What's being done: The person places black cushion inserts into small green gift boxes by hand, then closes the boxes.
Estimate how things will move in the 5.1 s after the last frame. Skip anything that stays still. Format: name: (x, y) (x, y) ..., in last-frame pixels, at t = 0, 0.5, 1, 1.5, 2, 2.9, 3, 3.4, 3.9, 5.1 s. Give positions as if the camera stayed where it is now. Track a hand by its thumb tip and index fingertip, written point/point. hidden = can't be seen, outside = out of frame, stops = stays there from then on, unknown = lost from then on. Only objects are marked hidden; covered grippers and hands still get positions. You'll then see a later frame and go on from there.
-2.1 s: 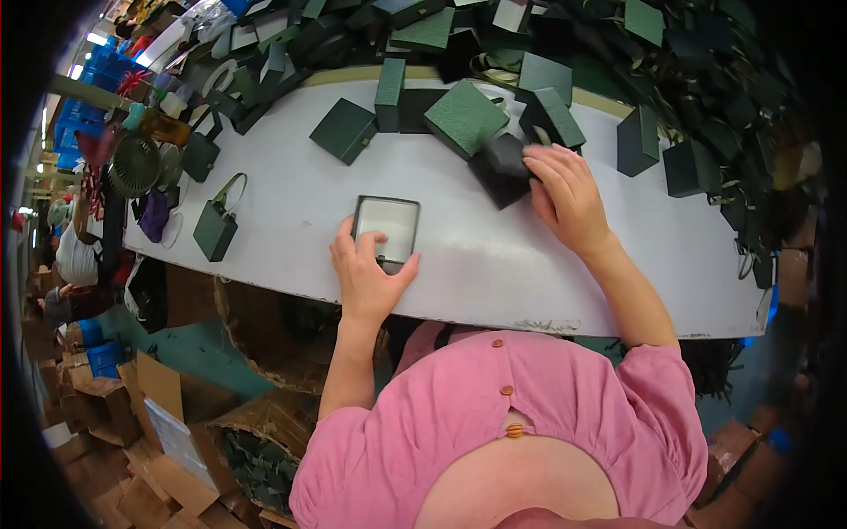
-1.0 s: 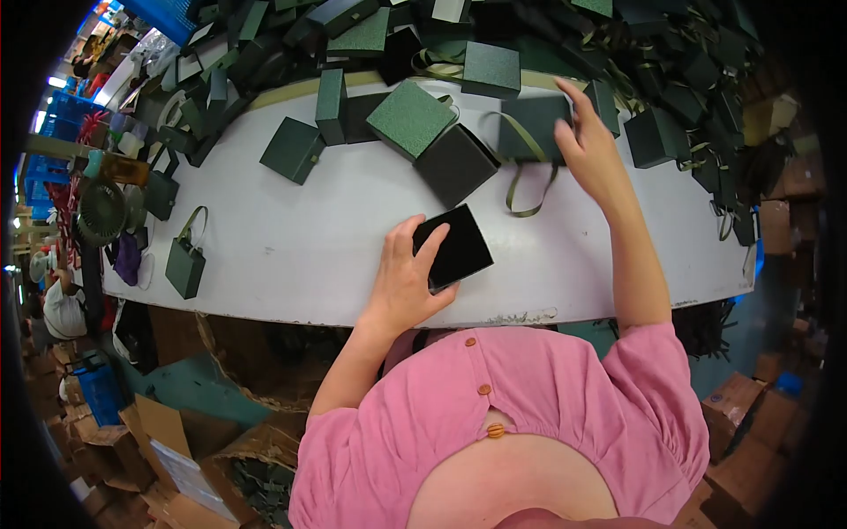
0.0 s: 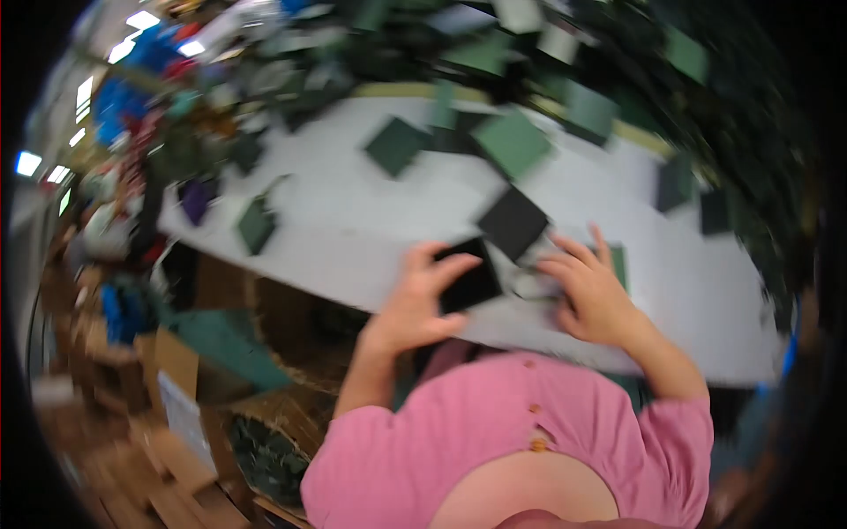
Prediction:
green box tray with white interior: (464, 275) (522, 256) (531, 268) (494, 246) (494, 300) hidden hidden hidden hidden hidden
black cushion insert: (464, 274) (496, 270) (529, 267) (495, 245) (490, 302) hidden hidden hidden hidden hidden
green box sleeve with ribbon: (602, 271) (582, 284) (586, 294) (572, 268) (523, 288) (318, 259) stops
green box tray with white interior: (394, 145) (394, 145) (394, 145) (394, 145) (394, 145) (399, 157) (433, 200) (490, 282) (524, 277) (466, 259)
black cushion insert: (512, 222) (512, 222) (512, 222) (512, 222) (512, 222) (537, 192) (549, 184) (552, 252) (529, 273) (470, 257)
green box sleeve with ribbon: (675, 181) (675, 181) (675, 181) (675, 181) (675, 181) (675, 181) (675, 181) (675, 181) (675, 181) (588, 291)
left hand: (457, 317)/(470, 261) (514, 290)/(507, 231) (532, 308)/(525, 241) (494, 283)/(476, 210) (513, 338)/(491, 249) (404, 161)/(380, 119) (407, 193)/(393, 154) (488, 318)/(488, 252) (524, 306)/(535, 252) (478, 292)/(474, 244)
right hand: (568, 305)/(546, 273) (600, 254)/(592, 238) (630, 277)/(615, 247) (605, 259)/(590, 233) (550, 282)/(536, 262) (548, 215)/(556, 204) (566, 201)/(573, 195) (579, 208)/(575, 211) (596, 201)/(618, 179) (586, 312)/(580, 302)

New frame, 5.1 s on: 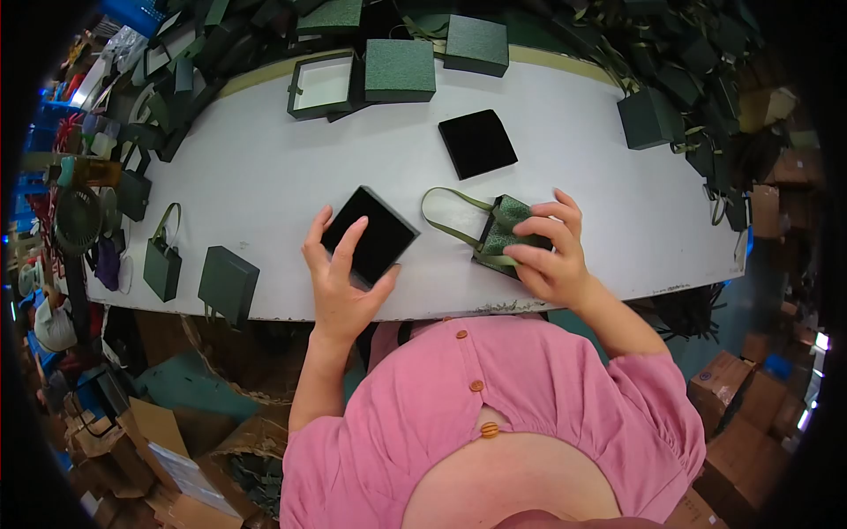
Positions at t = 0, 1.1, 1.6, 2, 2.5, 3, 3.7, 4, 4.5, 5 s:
green box sleeve with ribbon: (513, 238) (334, 227) (256, 240) stops
green box tray with white interior: (323, 83) (323, 83) (330, 86) (381, 128) (453, 236) (408, 233) (374, 235) (376, 228) (440, 225) hidden
black cushion insert: (476, 143) (474, 145) (468, 159) (491, 145) (463, 228) (410, 232) (374, 234) (376, 227) (441, 225) hidden
green box sleeve with ribbon: (400, 70) (400, 70) (400, 70) (400, 70) (400, 70) (435, 82) (504, 208) (505, 202) (507, 208) (399, 218)
left hand: (391, 269)/(369, 221) (346, 265)/(320, 194) (324, 117)/(326, 59) (383, 167)/(350, 130) (456, 278)/(442, 192) (413, 271)/(391, 208) (386, 268)/(351, 242) (394, 263)/(351, 214) (447, 269)/(429, 196) (404, 261)/(365, 170)
right hand: (518, 260)/(508, 252) (487, 184)/(464, 135) (488, 197)/(473, 151) (498, 187)/(499, 139) (486, 265)/(458, 239) (443, 109)/(451, 50) (469, 189)/(453, 172) (516, 189)/(502, 174) (545, 195)/(520, 174) (421, 254)/(399, 198)

